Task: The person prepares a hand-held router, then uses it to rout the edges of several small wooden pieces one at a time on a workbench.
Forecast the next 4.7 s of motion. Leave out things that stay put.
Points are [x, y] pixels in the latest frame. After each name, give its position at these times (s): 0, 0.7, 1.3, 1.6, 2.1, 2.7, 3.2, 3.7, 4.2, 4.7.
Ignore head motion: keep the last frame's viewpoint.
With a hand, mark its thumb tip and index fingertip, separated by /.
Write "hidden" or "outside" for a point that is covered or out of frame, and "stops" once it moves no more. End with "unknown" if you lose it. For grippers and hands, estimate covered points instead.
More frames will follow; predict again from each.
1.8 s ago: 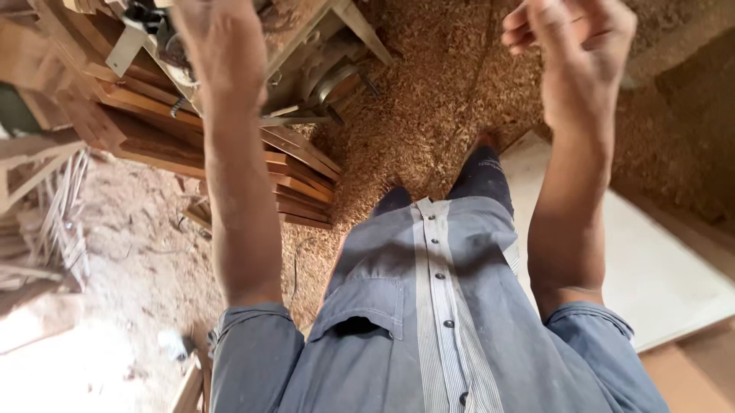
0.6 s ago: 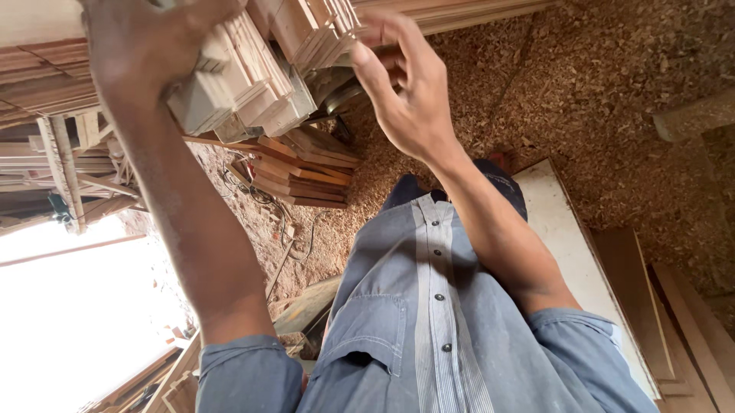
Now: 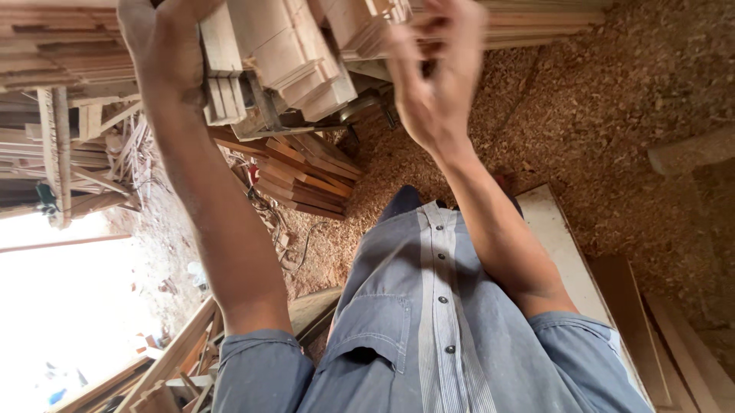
pinkish wooden piece with moulded edge: hidden hidden hidden hidden hidden hidden hidden outside [115, 77] [108, 182]
pair of whitish tenoned boards: [220, 60] [222, 58] [230, 47] [220, 42] [213, 79] hidden hidden hidden hidden hidden
left hand: outside outside [200, 1]/outside [200, 22]/[220, 12] [165, 186]/[194, 135] [299, 294]/[301, 281] [284, 288]/[287, 269] [267, 273]/[268, 266] [203, 234]/[214, 222] [112, 202]/[122, 172]
right hand: [395, 41]/[421, 6] [275, 109]/[322, 62] [303, 117]/[331, 65] [382, 83]/[384, 92] [346, 130]/[348, 136] [294, 260]/[302, 253] [214, 215]/[228, 215] outside [119, 74]/[112, 79] [165, 156]/[196, 157]

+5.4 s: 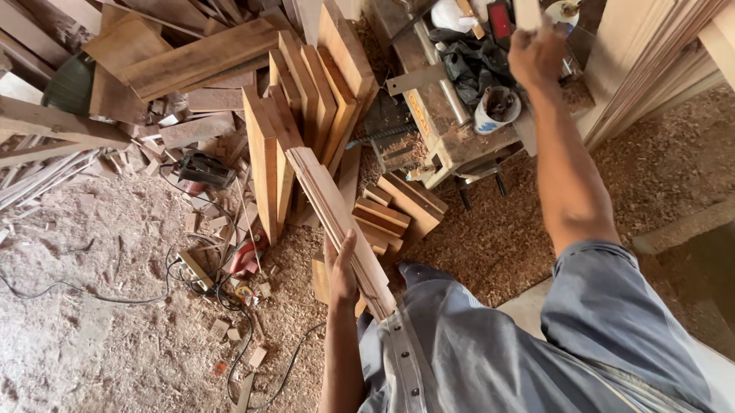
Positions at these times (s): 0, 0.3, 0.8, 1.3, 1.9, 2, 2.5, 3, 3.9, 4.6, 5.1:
pinkish wooden piece with moulded edge: [341, 229] [338, 235] [312, 258] [290, 261] [308, 250] [309, 239] [365, 183] [502, 47] hidden hidden hidden
pale wooden piece with pencil marks: [527, 14] [528, 58] [382, 144] [367, 183] [342, 220] [339, 220] [297, 219] [275, 321] [210, 397] outside outside
left hand: [351, 234]/[329, 226] [348, 239]/[328, 226] [311, 270]/[325, 254] [278, 280]/[308, 244] [296, 271]/[323, 237] [299, 261]/[322, 231] [309, 245]/[309, 232] [286, 296]/[281, 281] [201, 401]/[219, 363] outside/[200, 398] outside
right hand: [521, 29]/[539, 10] [538, 75]/[521, 64] [395, 188]/[378, 199] [378, 248]/[363, 244] [407, 257]/[396, 259] [393, 285]/[398, 261] [384, 288]/[390, 238] [477, 65]/[505, 31] [365, 267]/[367, 262] [299, 400]/[303, 389] [282, 408]/[283, 397]

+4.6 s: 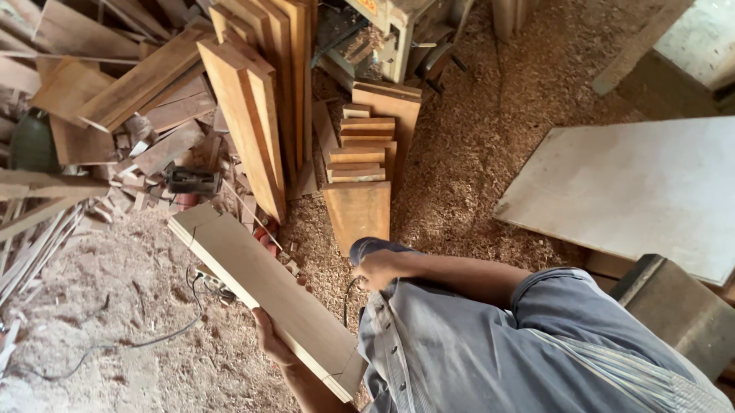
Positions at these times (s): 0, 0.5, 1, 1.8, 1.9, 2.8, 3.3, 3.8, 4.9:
pale wooden piece with pencil marks: [270, 301] [267, 311] [238, 298] [152, 224] [155, 216] [147, 237] [139, 265] [122, 292] [90, 255]
left hand: [258, 308]/[273, 274] [264, 317]/[277, 284] [242, 309]/[227, 283] [160, 238]/[144, 212] [160, 231]/[149, 206] [146, 233]/[151, 204] [129, 265]/[156, 227] [106, 288]/[143, 267] [72, 252]/[117, 244]
right hand: [363, 286]/[363, 281] [351, 299]/[348, 295] [345, 307]/[339, 298] [284, 275]/[286, 267] [283, 271]/[285, 263] [258, 281]/[263, 280] [251, 304]/[259, 296] [233, 314]/[242, 306] [273, 157]/[271, 166]

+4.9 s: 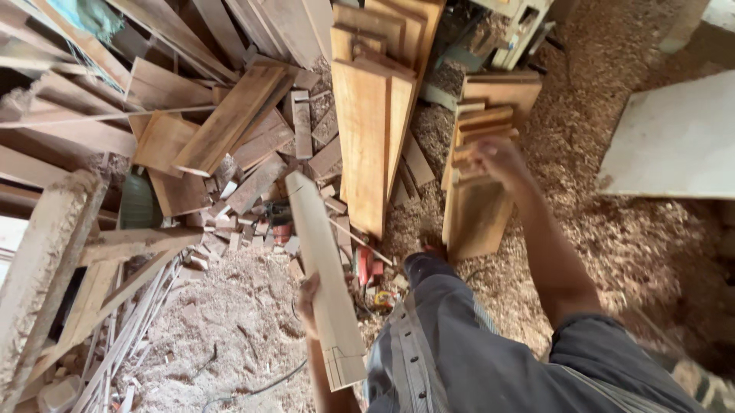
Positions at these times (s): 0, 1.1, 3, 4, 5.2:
pinkish wooden piece with moulded edge: hidden outside outside [241, 286] outside
pale wooden piece with pencil marks: [325, 281] [322, 218] [297, 288] outside outside
left hand: [316, 279]/[340, 266] [327, 210]/[340, 209] [306, 272]/[302, 280] outside outside
right hand: [473, 150]/[472, 160] outside outside [276, 331]/[271, 306] outside

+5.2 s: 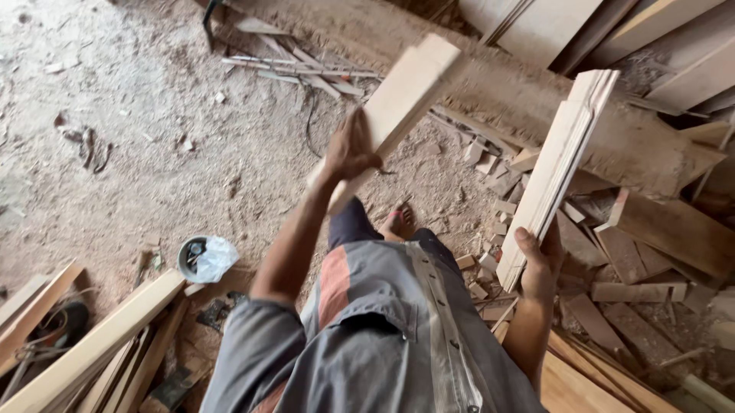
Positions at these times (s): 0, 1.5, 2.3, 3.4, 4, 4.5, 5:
pinkish wooden piece with moulded edge: [557, 178] [404, 22] [389, 30] stops
pale wooden piece with pencil marks: [385, 120] [399, 69] stops
green hand-held router: hidden outside [346, 49] [299, 85] [269, 59] [229, 62] [161, 27]
left hand: [380, 164]/[355, 104] outside [332, 41]/[362, 56] [216, 22]/[230, 44] outside outside outside/[233, 3]
right hand: [520, 233]/[536, 202] [410, 71]/[440, 27] [332, 128]/[374, 125] [292, 72]/[316, 59] [272, 54]/[285, 52] [219, 44]/[255, 50] outside/[196, 11]

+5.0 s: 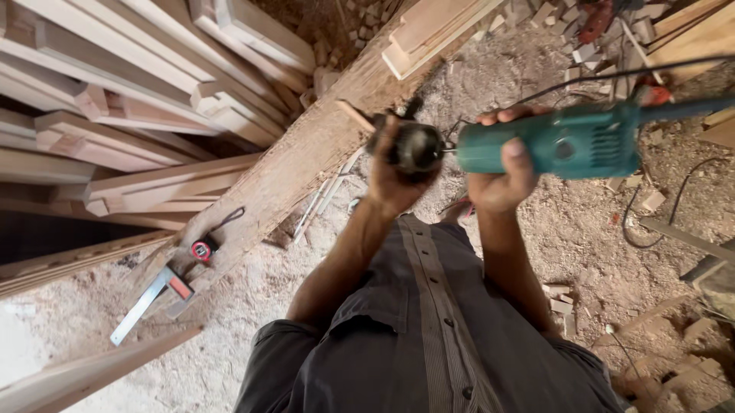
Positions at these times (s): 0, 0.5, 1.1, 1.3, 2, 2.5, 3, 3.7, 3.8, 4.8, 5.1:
green hand-held router: [551, 143] [531, 171] [475, 230] [519, 203] [518, 189] [463, 199] [473, 205] [509, 193] [511, 202] [533, 202] [515, 204]
router base with wooden fence: [408, 143] [437, 131] [468, 141] [449, 113] [454, 89] [415, 118] [440, 101] [492, 83] [487, 103] [539, 106] [521, 123]
left hand: [387, 123]/[419, 128] [441, 118]/[473, 131] [459, 130]/[489, 158] [448, 121]/[484, 133] [448, 90]/[487, 103] [417, 122]/[434, 130] [412, 145]/[471, 85] [472, 130]/[507, 86] [473, 137]/[516, 86] [549, 163]/[558, 143] [520, 168]/[541, 137]
right hand: [507, 144]/[537, 108] [486, 168]/[531, 131] [453, 217]/[483, 196] [471, 194]/[534, 175] [460, 161]/[532, 134] [480, 270]/[503, 193] [493, 256]/[502, 197] [534, 229]/[520, 187] [539, 228]/[527, 185] [564, 228]/[551, 189] [537, 225]/[511, 185]

